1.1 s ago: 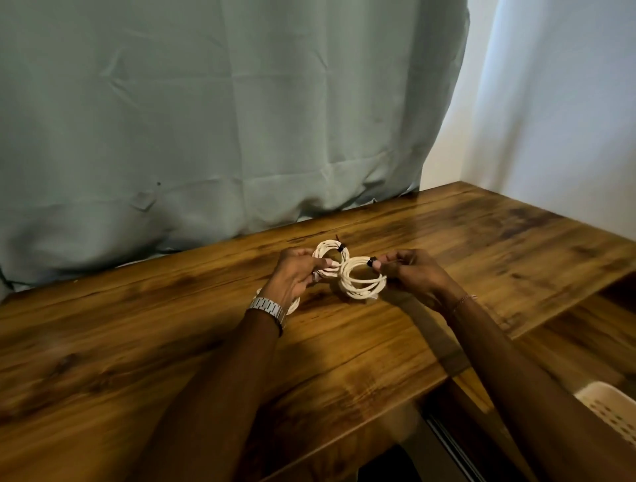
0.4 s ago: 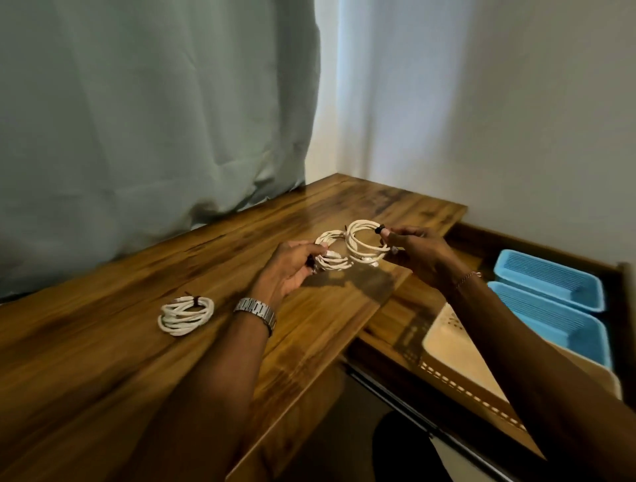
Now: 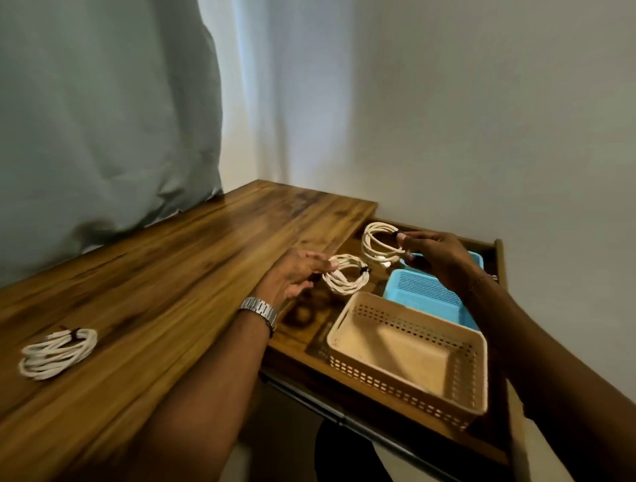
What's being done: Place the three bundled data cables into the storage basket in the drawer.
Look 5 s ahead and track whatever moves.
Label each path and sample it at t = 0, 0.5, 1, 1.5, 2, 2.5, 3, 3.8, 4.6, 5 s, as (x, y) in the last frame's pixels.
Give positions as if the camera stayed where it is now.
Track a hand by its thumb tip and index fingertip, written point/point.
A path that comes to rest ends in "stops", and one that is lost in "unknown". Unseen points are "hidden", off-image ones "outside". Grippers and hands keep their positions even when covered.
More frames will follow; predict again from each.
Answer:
coiled white cable: (346, 274) (401, 326) (394, 351) stops
coiled white cable: (383, 244) (424, 284) (418, 305) stops
coiled white cable: (58, 353) (58, 353) (58, 353) (58, 353) (58, 353) (54, 354) (121, 317) (383, 243) (442, 259) (444, 265)
left hand: (338, 271)/(335, 264) (396, 318)/(390, 312) (393, 344)/(384, 332) (359, 293)/(350, 269) (190, 318)/(150, 265) (63, 414)/outside (122, 373)/(71, 319) (380, 280)/(359, 237) (409, 259)/(405, 259) (411, 257)/(404, 260)
right hand: (401, 238)/(398, 235) (438, 280)/(442, 284) (424, 305)/(443, 299) (367, 259)/(372, 257) (197, 275)/(198, 264) (56, 342)/(95, 335) (130, 303)/(141, 298) (393, 235)/(396, 238) (450, 260)/(458, 265) (451, 263)/(463, 269)

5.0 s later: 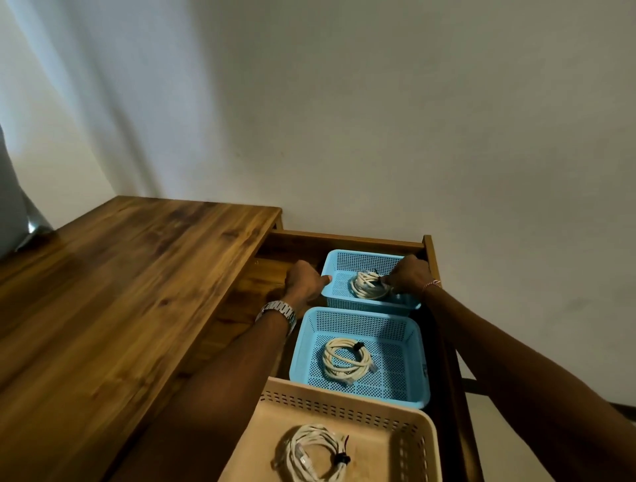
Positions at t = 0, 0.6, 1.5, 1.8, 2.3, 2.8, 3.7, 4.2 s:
wooden drawer: (318, 368) (318, 368) (263, 370) (253, 365) (234, 359) (227, 353) (211, 354) (204, 363)
left hand: (328, 281)/(320, 286) (521, 456)/(506, 420) (368, 433)/(376, 399) (300, 412)/(243, 330) (224, 393)/(134, 364) (184, 417)/(93, 380) (163, 418)/(102, 383) (163, 422)/(100, 383)
right hand: (377, 278)/(392, 283) (445, 296)/(450, 309) (373, 347)/(373, 302) (323, 351)/(315, 277) (248, 364)/(194, 298) (213, 365)/(193, 303) (198, 365)/(199, 305) (201, 372)/(197, 309)

